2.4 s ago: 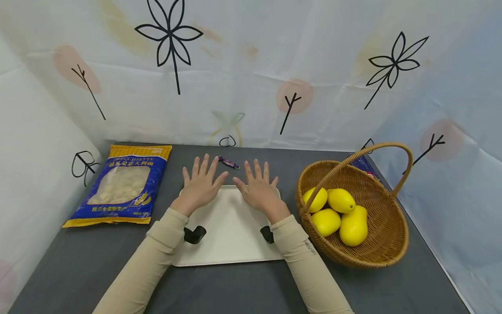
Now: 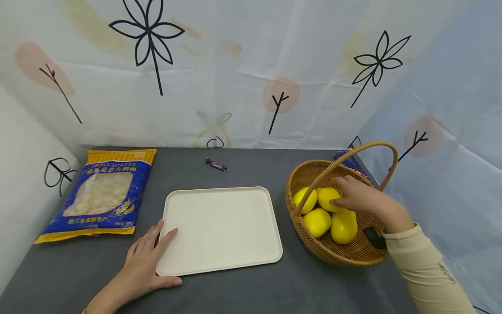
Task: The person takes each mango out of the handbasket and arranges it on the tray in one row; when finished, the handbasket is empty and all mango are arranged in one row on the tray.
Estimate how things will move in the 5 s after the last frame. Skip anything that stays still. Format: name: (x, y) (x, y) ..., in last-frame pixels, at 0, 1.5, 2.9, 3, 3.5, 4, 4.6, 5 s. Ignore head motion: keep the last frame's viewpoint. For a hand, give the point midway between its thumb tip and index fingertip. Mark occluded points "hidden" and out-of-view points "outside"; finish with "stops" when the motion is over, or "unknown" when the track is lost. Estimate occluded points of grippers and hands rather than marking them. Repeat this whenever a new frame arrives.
yellow mango: (329, 199) (329, 199) (330, 199) (331, 198) (337, 202) (343, 213) (333, 227) (296, 231)
right hand: (329, 193) (324, 197) (328, 199) (330, 200) (338, 206) (346, 220) (334, 241) (295, 244)

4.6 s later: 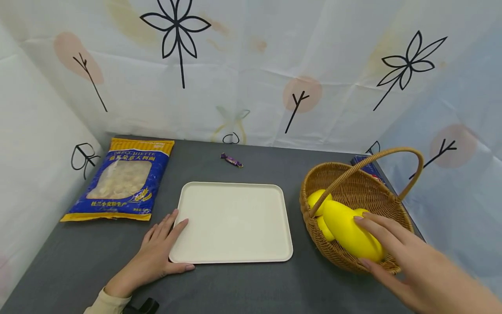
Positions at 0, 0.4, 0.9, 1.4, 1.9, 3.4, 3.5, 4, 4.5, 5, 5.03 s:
yellow mango: (352, 231) (313, 232) (280, 220) (272, 213) (274, 205) (272, 203) (272, 203) (273, 203) (271, 205) stops
right hand: (352, 245) (312, 245) (279, 232) (271, 222) (272, 217) (270, 211) (270, 212) (270, 212) (271, 213) (286, 224) (290, 225)

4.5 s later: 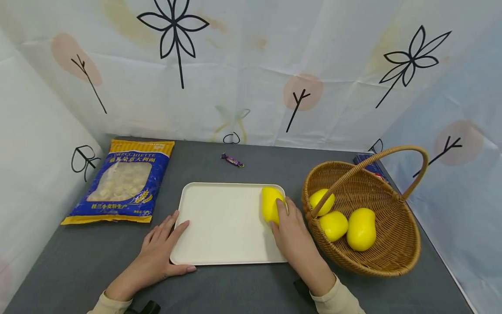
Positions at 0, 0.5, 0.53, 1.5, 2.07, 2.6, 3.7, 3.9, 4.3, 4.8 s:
right hand: (273, 213) (288, 225) (292, 226) (364, 225) (362, 229) (362, 226) (361, 226) (361, 225) (366, 223) (367, 227)

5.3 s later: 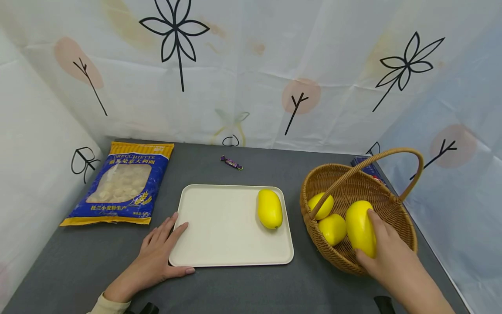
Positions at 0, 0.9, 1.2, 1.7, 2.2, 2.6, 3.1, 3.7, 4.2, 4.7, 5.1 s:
yellow mango: (362, 229) (349, 236) (325, 232) (279, 218) (252, 211) (246, 208) stops
right hand: (363, 231) (348, 244) (323, 240) (279, 224) (250, 214) (244, 210) (241, 210) stops

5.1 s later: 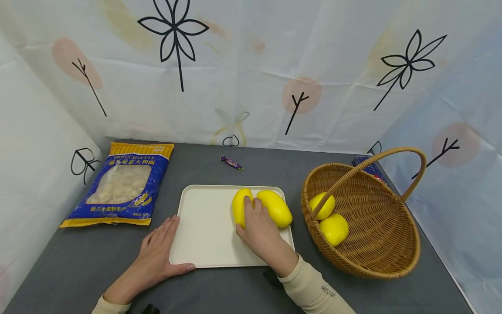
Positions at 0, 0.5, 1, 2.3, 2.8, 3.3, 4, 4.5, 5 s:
right hand: (240, 212) (238, 212) (258, 221) (327, 202) (317, 208) unknown

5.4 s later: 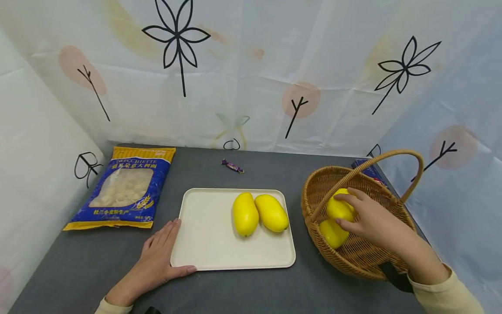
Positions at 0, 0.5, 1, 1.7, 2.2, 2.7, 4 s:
yellow mango: (342, 207) (353, 217) (353, 228) (312, 229) (261, 225) (231, 213) (220, 211)
right hand: (334, 212) (345, 228) (345, 245) (302, 250) (255, 247) (226, 229) (214, 222)

